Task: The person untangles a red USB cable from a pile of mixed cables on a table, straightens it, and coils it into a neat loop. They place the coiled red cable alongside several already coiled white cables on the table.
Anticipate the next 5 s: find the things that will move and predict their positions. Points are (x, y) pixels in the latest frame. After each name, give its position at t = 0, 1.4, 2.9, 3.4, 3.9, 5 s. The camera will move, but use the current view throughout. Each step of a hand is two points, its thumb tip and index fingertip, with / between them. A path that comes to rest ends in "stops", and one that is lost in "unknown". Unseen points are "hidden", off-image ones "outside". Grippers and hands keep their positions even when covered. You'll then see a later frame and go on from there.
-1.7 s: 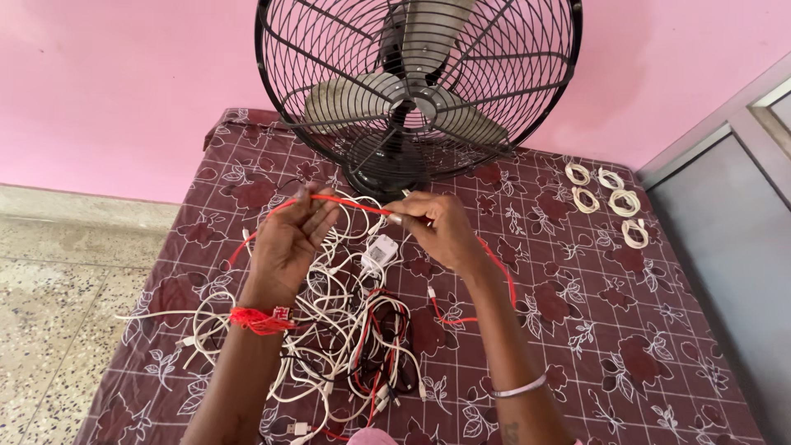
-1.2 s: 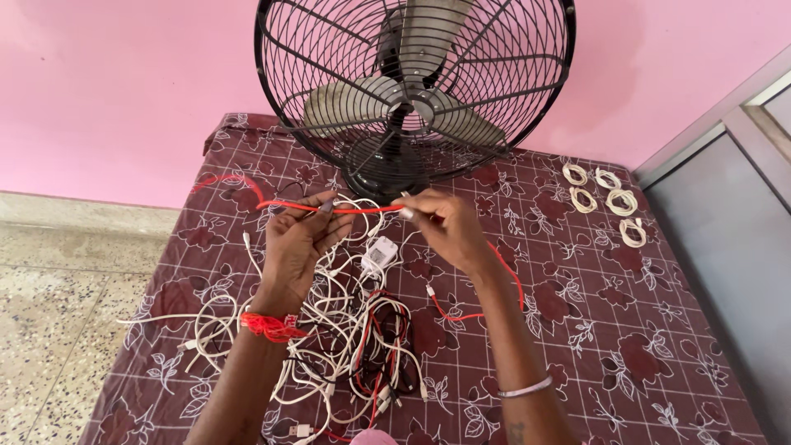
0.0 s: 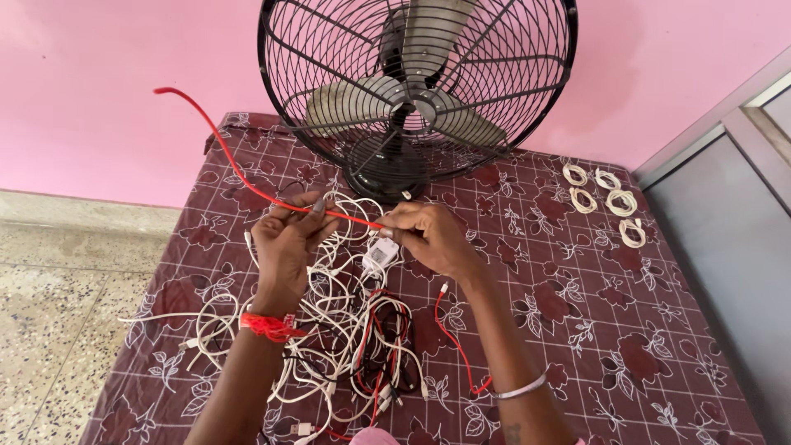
red USB cable: (365, 222) (351, 219) (344, 238) (347, 223) (340, 223) (335, 229)
left hand: (316, 205)/(317, 196) (328, 212)/(322, 197) (306, 201)/(304, 199) (308, 203)/(305, 195) (305, 203)/(306, 194) (302, 207)/(292, 204)
right hand: (385, 235)/(374, 229) (368, 226)/(358, 224) (357, 248)/(345, 239) (360, 236)/(355, 233) (353, 235)/(347, 235) (346, 240)/(336, 237)

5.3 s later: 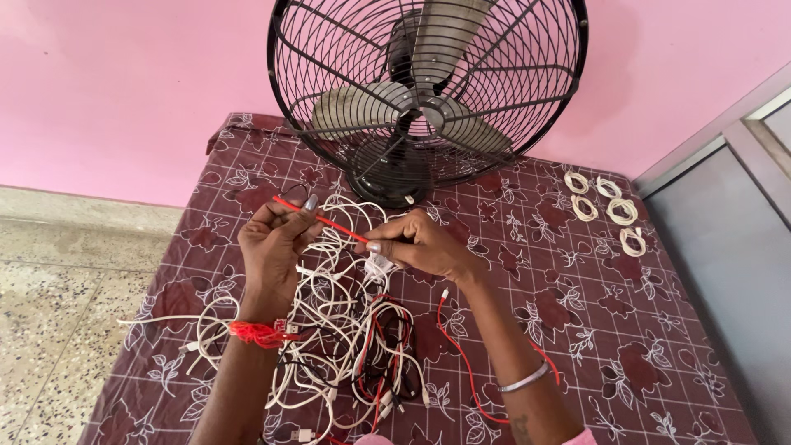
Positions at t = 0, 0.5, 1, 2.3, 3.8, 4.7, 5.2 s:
red USB cable: (357, 237) (346, 225) (345, 228) (344, 226) (349, 231) (347, 234) (370, 228)
left hand: (308, 209)/(301, 209) (327, 214)/(322, 214) (323, 208)/(318, 205) (312, 213)/(322, 203) (308, 205)/(309, 194) (315, 210)/(313, 203) (318, 213)/(317, 200)
right hand: (369, 249)/(359, 249) (363, 239)/(346, 232) (362, 242)/(343, 232) (357, 237)/(342, 233) (366, 243)/(349, 231) (362, 249)/(347, 238) (391, 241)/(376, 231)

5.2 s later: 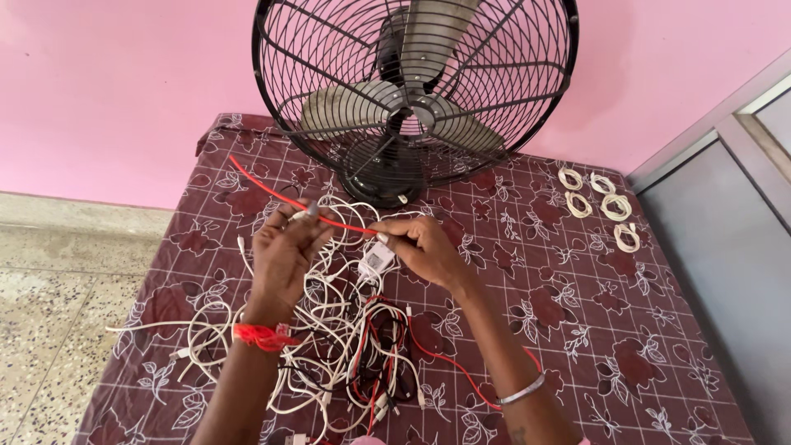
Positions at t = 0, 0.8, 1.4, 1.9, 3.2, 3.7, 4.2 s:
red USB cable: (363, 230) (360, 232) (326, 230) (318, 224) (331, 222) (337, 220) (344, 221)
left hand: (310, 215)/(308, 202) (299, 213)/(298, 204) (300, 222)/(299, 213) (307, 223)/(313, 212) (283, 207)/(289, 202) (308, 209)/(311, 201) (319, 215)/(321, 206)
right hand: (384, 242)/(370, 233) (376, 243)/(367, 233) (346, 241)/(332, 232) (330, 233)/(318, 224) (349, 233)/(336, 222) (354, 229)/(341, 218) (365, 225)/(350, 218)

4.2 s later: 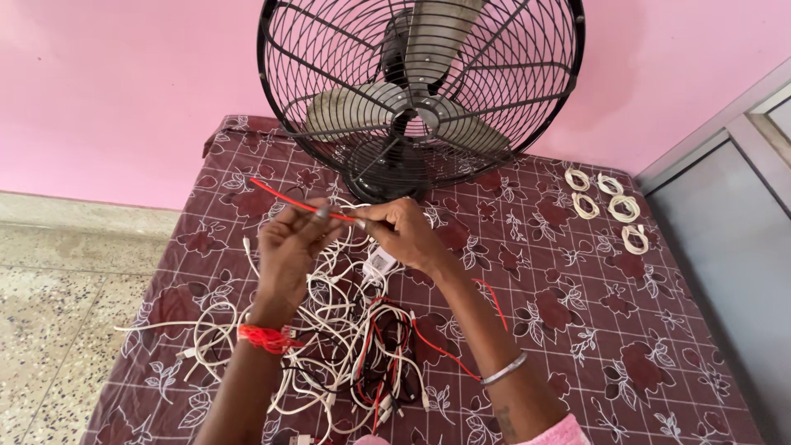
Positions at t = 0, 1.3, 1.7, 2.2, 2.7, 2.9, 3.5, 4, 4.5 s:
red USB cable: (346, 219) (364, 225) (371, 226) (375, 232) (391, 243) (387, 244) (380, 239) (382, 237) (376, 233)
left hand: (320, 213)/(323, 204) (326, 217)/(327, 204) (285, 200)/(285, 197) (308, 208)/(311, 211) (347, 227)/(356, 228) (344, 229)/(355, 224) (364, 233)/(361, 227) (358, 228)/(358, 224) (359, 223)/(363, 219)
right hand: (366, 223)/(352, 216) (384, 230)/(369, 219) (398, 234)/(385, 227) (400, 248)/(387, 235) (414, 252)/(403, 242) (411, 255)/(398, 243) (398, 253)/(395, 261) (406, 250)/(393, 242) (424, 254)/(410, 242)

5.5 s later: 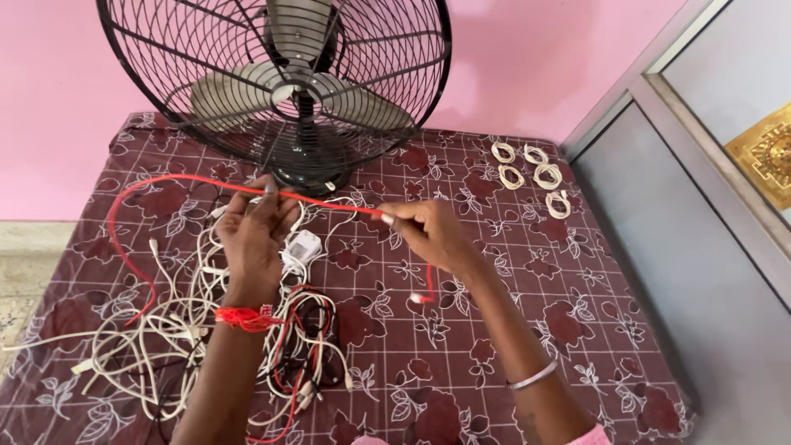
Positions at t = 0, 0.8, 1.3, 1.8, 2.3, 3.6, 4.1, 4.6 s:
red USB cable: (235, 187) (304, 192) (347, 178) (362, 176) (379, 169) (230, 183) (199, 177) (236, 158)
left hand: (269, 188)/(268, 181) (402, 200)/(401, 191) (428, 205)/(429, 196) (437, 205)/(436, 193) (469, 216)/(468, 202) (291, 209)/(276, 197) (259, 221)/(258, 198) (332, 229)/(332, 217)
right hand: (392, 221)/(378, 213) (433, 217)/(420, 208) (468, 219)/(452, 208) (501, 219)/(488, 214) (515, 226)/(500, 219) (421, 252)/(410, 245) (401, 259)/(396, 247) (382, 267)/(376, 253)

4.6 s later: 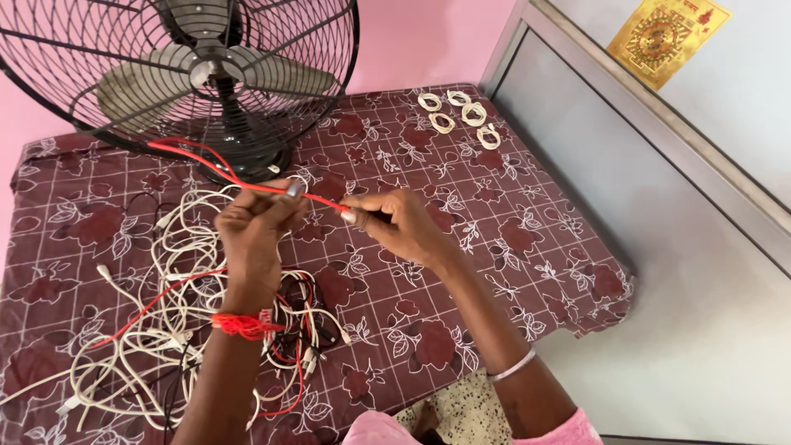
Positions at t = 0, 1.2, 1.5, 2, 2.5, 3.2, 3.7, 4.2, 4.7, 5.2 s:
red USB cable: (167, 145) (152, 172) (161, 148) (156, 164) (123, 219) (121, 206) (153, 192) (172, 188) (165, 193) (111, 210)
left hand: (291, 196)/(287, 184) (177, 180)/(185, 176) (320, 185)/(319, 172) (322, 178)/(317, 171) (250, 174)/(239, 171) (238, 183)/(230, 176) (240, 192)/(238, 186) (250, 196)/(244, 190) (251, 195)/(243, 196) (212, 198)/(204, 195)
right hand: (350, 219)/(341, 210) (393, 199)/(384, 185) (364, 199)/(359, 188) (353, 183)/(346, 169) (356, 183)/(350, 177) (329, 193)/(316, 184) (329, 202)/(312, 197) (320, 195)/(300, 188) (319, 208)/(306, 204) (327, 220)/(317, 220)

